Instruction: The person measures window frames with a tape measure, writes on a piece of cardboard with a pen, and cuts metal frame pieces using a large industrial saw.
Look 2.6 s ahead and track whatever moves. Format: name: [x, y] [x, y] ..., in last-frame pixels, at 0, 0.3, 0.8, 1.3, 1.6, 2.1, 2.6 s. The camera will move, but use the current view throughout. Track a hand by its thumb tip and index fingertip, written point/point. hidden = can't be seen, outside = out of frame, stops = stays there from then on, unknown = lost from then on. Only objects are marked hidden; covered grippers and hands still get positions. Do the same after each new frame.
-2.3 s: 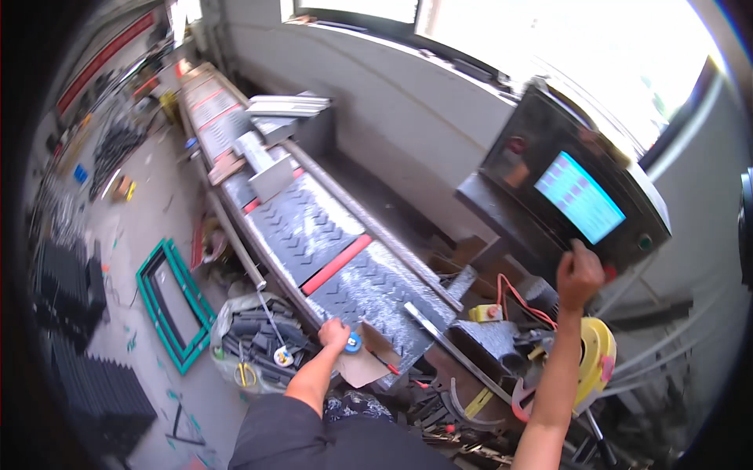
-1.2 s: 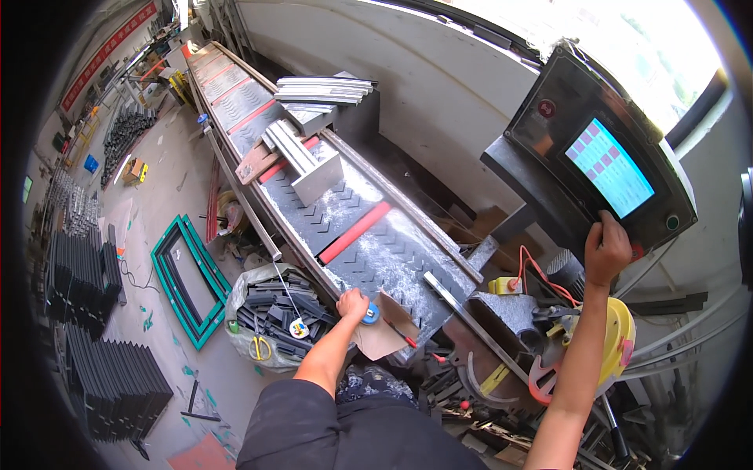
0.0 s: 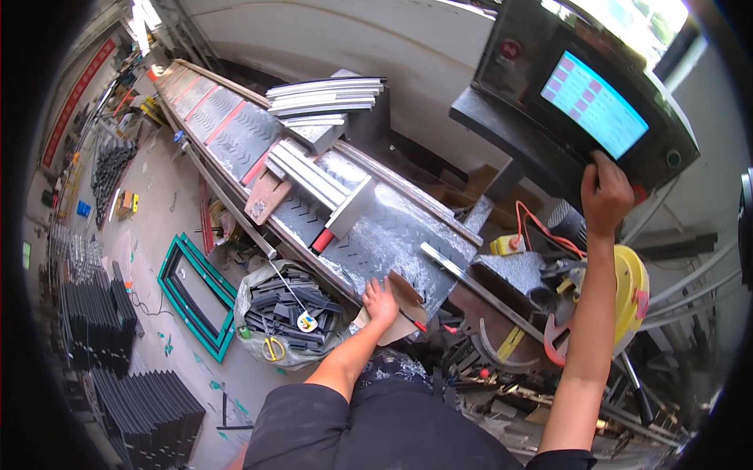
bunch of grey aluminium frame profiles: [473, 284] [473, 284] [473, 284] [473, 284] [473, 284] [473, 284] [483, 296]
left hand: [390, 298]/[385, 278] [393, 302]/[383, 280] [411, 316]/[413, 295] [416, 324]/[418, 305] [410, 329]/[413, 309] [417, 326]/[415, 305] [453, 285]/[459, 265]
right hand: [596, 164]/[596, 152] [598, 164]/[597, 155] [596, 164]/[597, 158] [595, 162]/[597, 156] [594, 162]/[595, 157] [589, 160]/[594, 164] [494, 368]/[497, 363]

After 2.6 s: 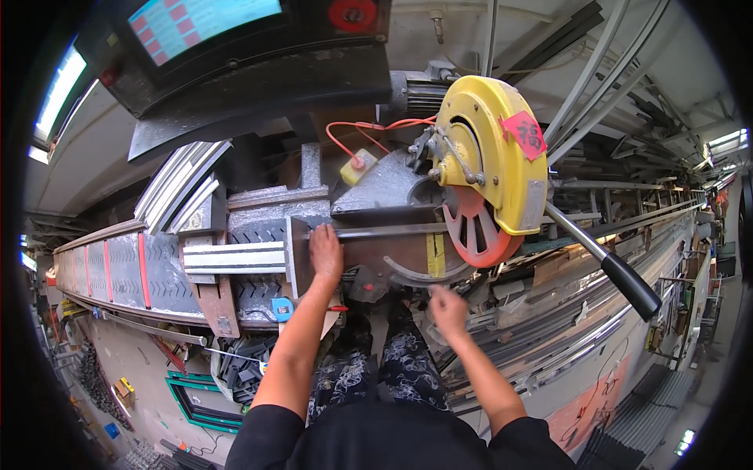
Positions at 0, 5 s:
bunch of grey aluminium frame profiles: [379, 231] [374, 217]
left hand: [340, 246]/[329, 226] [326, 223]/[325, 224]

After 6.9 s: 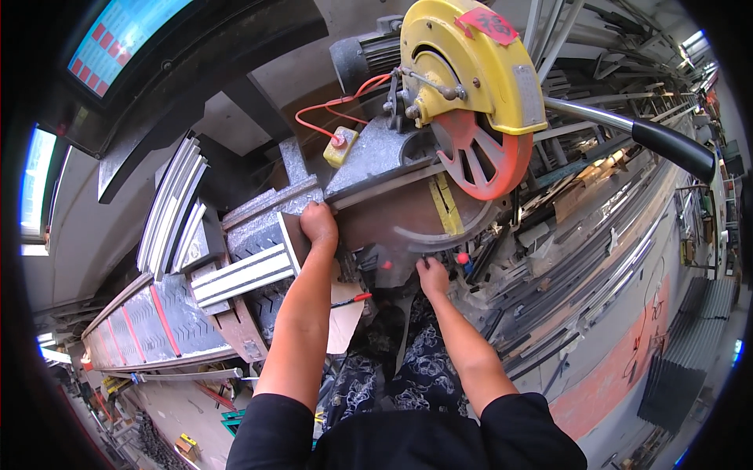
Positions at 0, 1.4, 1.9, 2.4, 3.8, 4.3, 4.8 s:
yellow chop saw head with lever handle: [473, 75] [473, 77] [480, 136] [475, 160] [464, 169] [459, 170] [442, 169]
bunch of grey aluminium frame profiles: [376, 190] [381, 189] [375, 189] [375, 189] [370, 194] [368, 194] [361, 196]
right hand: [420, 261]/[425, 264] [647, 135]/[637, 132] [572, 291]/[588, 246] [526, 291]/[535, 293] [516, 292]/[528, 295] [514, 292]/[526, 295] [509, 291]/[521, 292]

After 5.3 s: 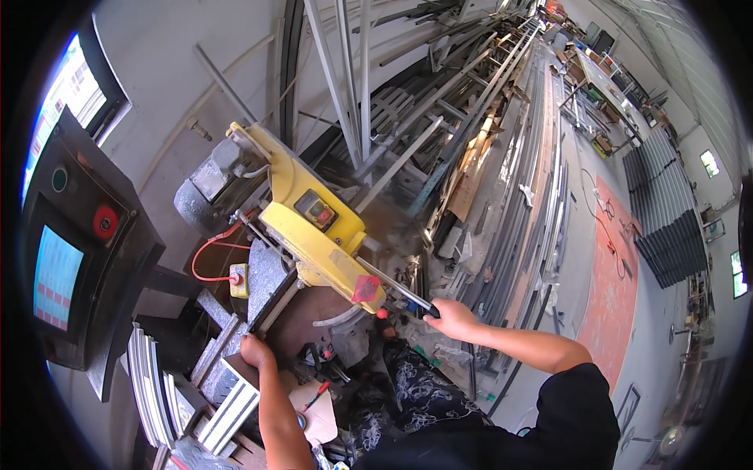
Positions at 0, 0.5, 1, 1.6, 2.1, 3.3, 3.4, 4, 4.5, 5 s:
yellow chop saw head with lever handle: [320, 253] [320, 254] [320, 253] [320, 255] [320, 256] [262, 205] [261, 208] [258, 209] stops
bunch of grey aluminium frame profiles: [278, 308] [277, 307] [277, 306] [277, 307] [276, 306] [307, 317] [302, 315] [311, 310] [311, 366] [274, 403]
left hand: [254, 337]/[254, 342] [256, 338]/[254, 341] [255, 338]/[254, 341] [256, 339]/[253, 341] [258, 337]/[253, 341] [308, 365]/[304, 364] [301, 356]/[299, 355] [307, 349]/[296, 343] [354, 420]/[351, 416] [338, 438]/[337, 422]
right hand: [427, 318]/[436, 311] [426, 319]/[434, 312] [426, 319]/[433, 312] [424, 319]/[432, 311] [422, 319]/[430, 312] [369, 220]/[380, 183] [373, 225]/[379, 185] [363, 214]/[373, 183] [371, 391]/[369, 394] [289, 431]/[286, 426]

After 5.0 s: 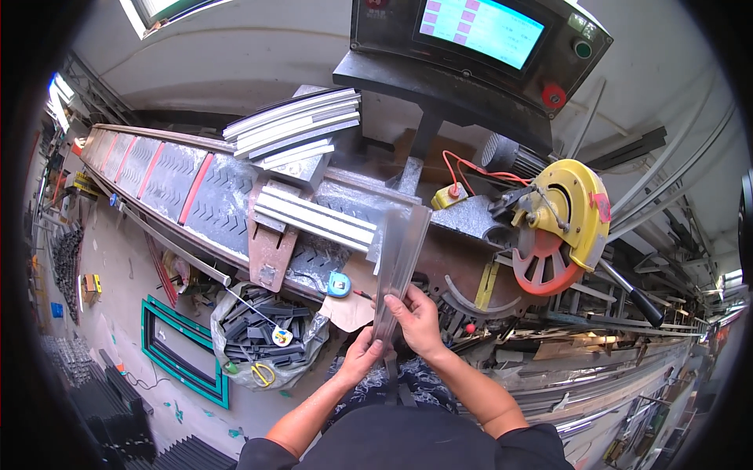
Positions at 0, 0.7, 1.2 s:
left hand: [380, 341]/[385, 332] [387, 304]/[393, 307] [406, 299]/[403, 297]
right hand: [390, 298]/[385, 292] [426, 306]/[433, 302] [420, 325]/[431, 317]

